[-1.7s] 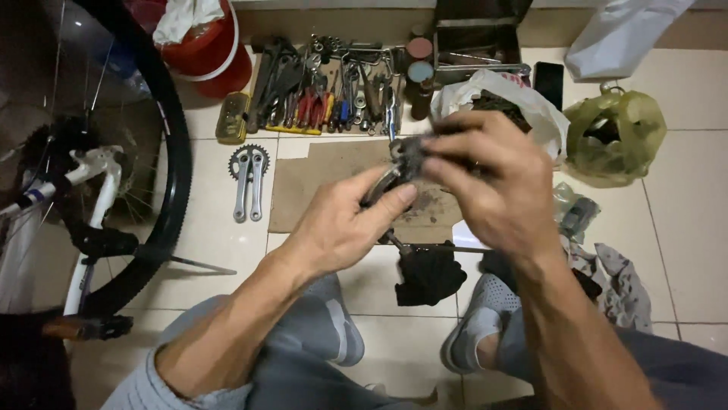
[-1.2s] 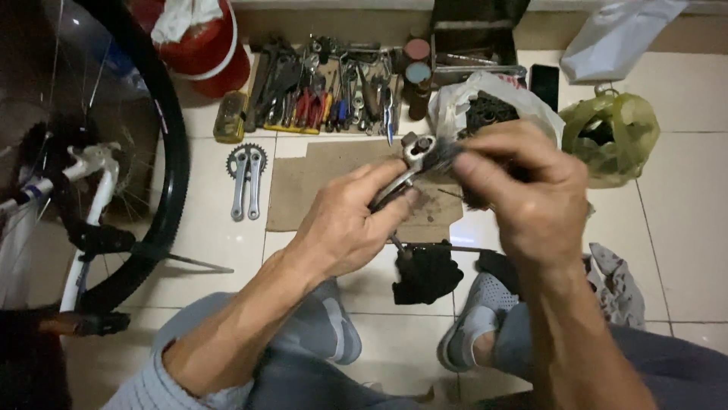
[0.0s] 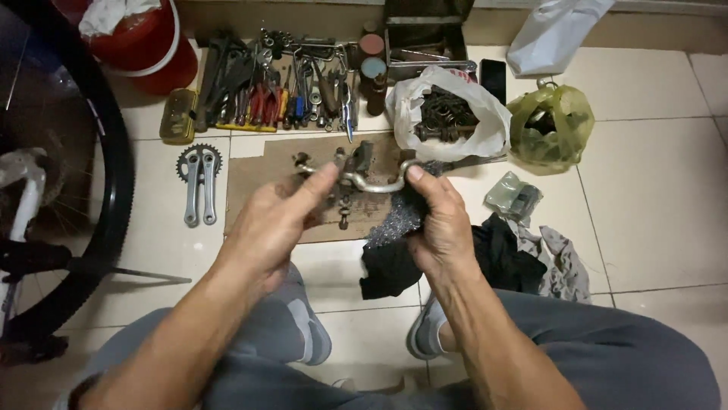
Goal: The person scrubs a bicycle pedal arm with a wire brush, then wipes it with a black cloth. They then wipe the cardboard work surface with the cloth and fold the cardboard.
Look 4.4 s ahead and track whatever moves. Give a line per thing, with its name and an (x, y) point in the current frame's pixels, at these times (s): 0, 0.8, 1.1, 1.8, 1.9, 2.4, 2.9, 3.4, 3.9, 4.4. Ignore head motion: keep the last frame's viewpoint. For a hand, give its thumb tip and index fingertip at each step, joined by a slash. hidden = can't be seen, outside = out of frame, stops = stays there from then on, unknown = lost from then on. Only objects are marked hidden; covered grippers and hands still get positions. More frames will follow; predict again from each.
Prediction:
metal bicycle brake caliper: (353, 180) (326, 174) (324, 181) (315, 168) (313, 170) (324, 171) (317, 163) (308, 153) stops
steel wool scrubber: (400, 216) (382, 219) (394, 209) (384, 213) (394, 206) (377, 202) (348, 198) (355, 170) (345, 185) (375, 159)
left hand: (336, 170)/(341, 191) (334, 158)/(324, 159) (328, 163)/(316, 166) (314, 158)/(317, 155) (313, 155)/(316, 152) (324, 160)/(328, 170) (312, 157)/(317, 147) (308, 150)/(311, 137) (310, 151)/(316, 154) (305, 152)/(311, 149)
right hand: (411, 171)/(428, 186) (406, 167)/(374, 169) (412, 176)/(404, 167) (400, 182)/(393, 181) (407, 184)/(414, 171) (384, 206)/(385, 189) (350, 208)/(352, 188) (363, 188)/(363, 171) (347, 189)/(344, 174) (366, 159)/(364, 156)

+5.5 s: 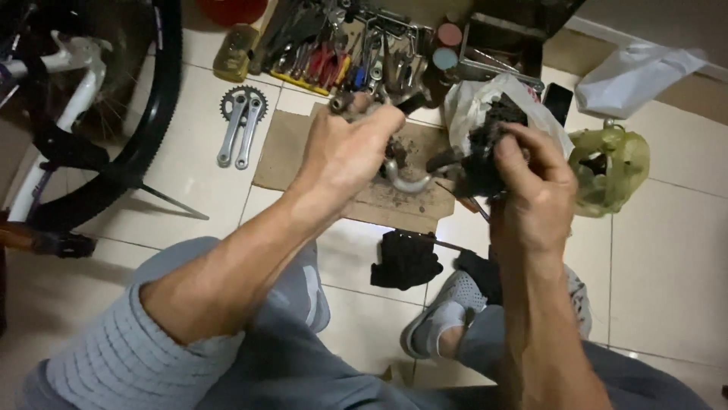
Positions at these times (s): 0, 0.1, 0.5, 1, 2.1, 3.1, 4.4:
metal bicycle brake caliper: (391, 148) (393, 147) (399, 154) (421, 158) (426, 166) (435, 152) (428, 185)
steel wool scrubber: (480, 165) (469, 173) (474, 208) (468, 214) (477, 187) (509, 162) (474, 215)
left hand: (408, 128)/(400, 136) (403, 127)/(396, 135) (407, 128)/(405, 135) (451, 133)/(360, 75) (441, 174)/(439, 166) (445, 166)/(448, 152) (438, 198)/(454, 157)
right hand: (496, 135)/(504, 123) (466, 154)/(480, 141) (455, 203)/(456, 138) (474, 176)/(462, 156) (479, 182)/(482, 171) (523, 151)/(523, 139) (485, 176)/(475, 148)

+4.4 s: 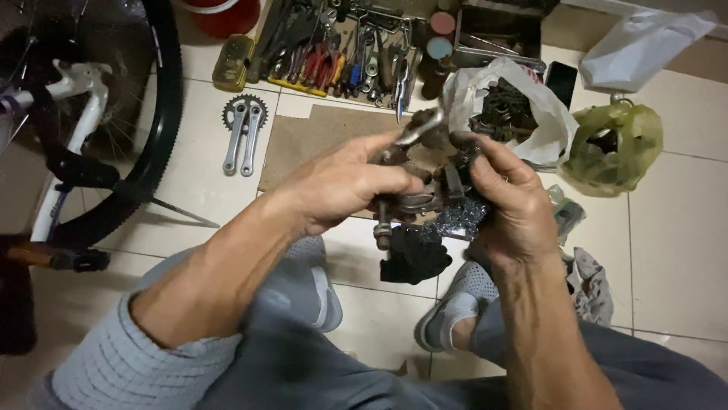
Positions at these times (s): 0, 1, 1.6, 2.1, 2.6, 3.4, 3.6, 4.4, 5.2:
metal bicycle brake caliper: (414, 177) (433, 169) (437, 173) (432, 156) (433, 161) (399, 147) (403, 129) (368, 164) (340, 178)
steel wool scrubber: (464, 203) (471, 193) (470, 183) (466, 194) (469, 201) (437, 198) (443, 161) (444, 148) (439, 167)
left hand: (420, 189)/(438, 147) (457, 159)/(457, 149) (459, 173)/(450, 153) (457, 155)/(441, 144) (455, 160)/(438, 138) (394, 78)/(422, 146) (387, 63)/(421, 69) (357, 134)/(371, 160) (342, 188)/(339, 180)
right hand: (470, 163)/(461, 136) (465, 191)/(463, 183) (463, 166)/(458, 145) (480, 152)/(482, 139) (481, 167)/(487, 160) (438, 157)/(435, 155) (442, 124)/(447, 132) (450, 173)/(455, 164) (423, 241)/(419, 211)

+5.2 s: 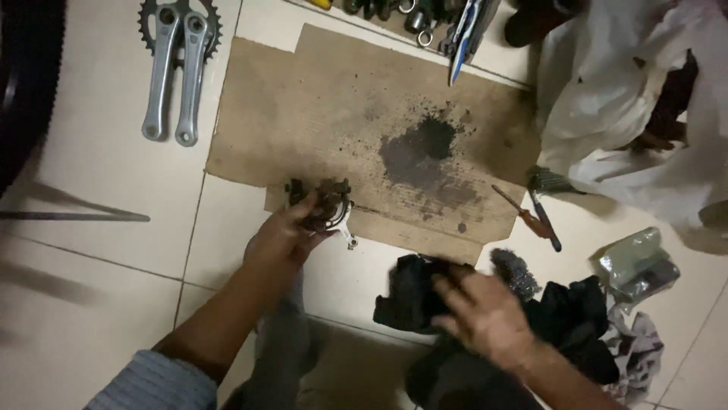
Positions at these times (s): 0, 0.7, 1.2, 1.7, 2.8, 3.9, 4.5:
metal bicycle brake caliper: (323, 212) (304, 230) (297, 227) stops
black wiping cloth: (419, 294) (453, 300) (410, 201) (445, 193) (412, 205) (396, 220) (401, 250)
left hand: (325, 227)/(324, 205) (286, 193)/(269, 179) (380, 184)/(420, 180) (403, 197)/(424, 188) (412, 218)/(407, 230) (409, 246)/(413, 250) (420, 244)/(412, 255)
right hand: (433, 320)/(438, 278) (463, 304)/(450, 291) (407, 194)/(411, 166) (447, 157)/(466, 161) (369, 314)/(363, 288) (378, 289)/(402, 265) (380, 300)/(418, 235)

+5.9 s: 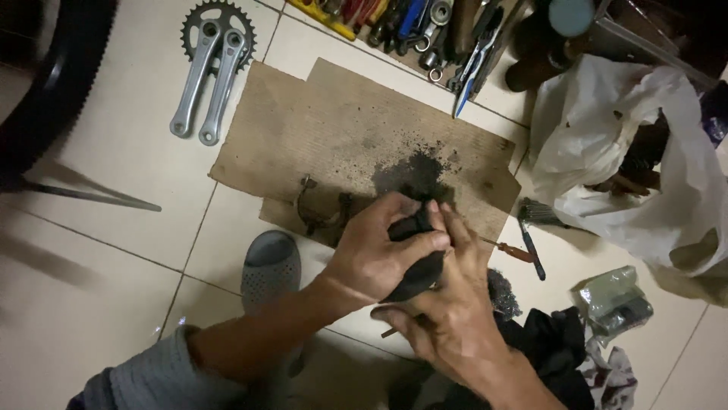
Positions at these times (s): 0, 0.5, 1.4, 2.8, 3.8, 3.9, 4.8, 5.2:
black wiping cloth: (414, 248) (428, 238) (407, 241) (438, 243) (493, 242) (423, 226) (516, 248) (523, 255)
left hand: (443, 234)/(429, 224) (457, 245)/(470, 229) (422, 211)/(421, 232) (463, 241)/(463, 233) (409, 196)/(421, 243) (399, 183)/(450, 224) (377, 175)/(466, 200) (479, 299)/(525, 255)
right hand: (377, 308)/(382, 299) (386, 309)/(396, 290) (397, 369)/(389, 305) (408, 305)/(417, 294) (474, 260)/(495, 227) (417, 274)/(436, 243) (540, 234)/(566, 179) (508, 216)/(527, 187)

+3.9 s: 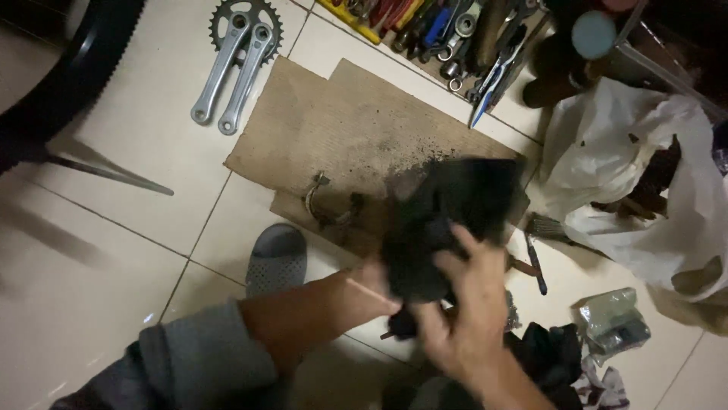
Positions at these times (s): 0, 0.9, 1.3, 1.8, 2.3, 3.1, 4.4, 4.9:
black wiping cloth: (444, 228) (537, 256) (544, 263) (574, 230) (520, 258) (473, 301) (530, 281) (559, 260)
left hand: (425, 183)/(473, 227) (405, 173)/(488, 205) (505, 299)/(547, 262) (479, 334)/(543, 246) (469, 284)/(502, 206) (427, 247)/(474, 317) (393, 215)/(503, 258) (451, 336)/(516, 283)
right hand: (433, 274)/(455, 245) (564, 244)/(594, 193) (529, 225)/(548, 198) (584, 190)/(578, 180) (543, 224)/(557, 199) (527, 309)/(522, 288) (541, 298)/(562, 266) (550, 270)/(582, 218)

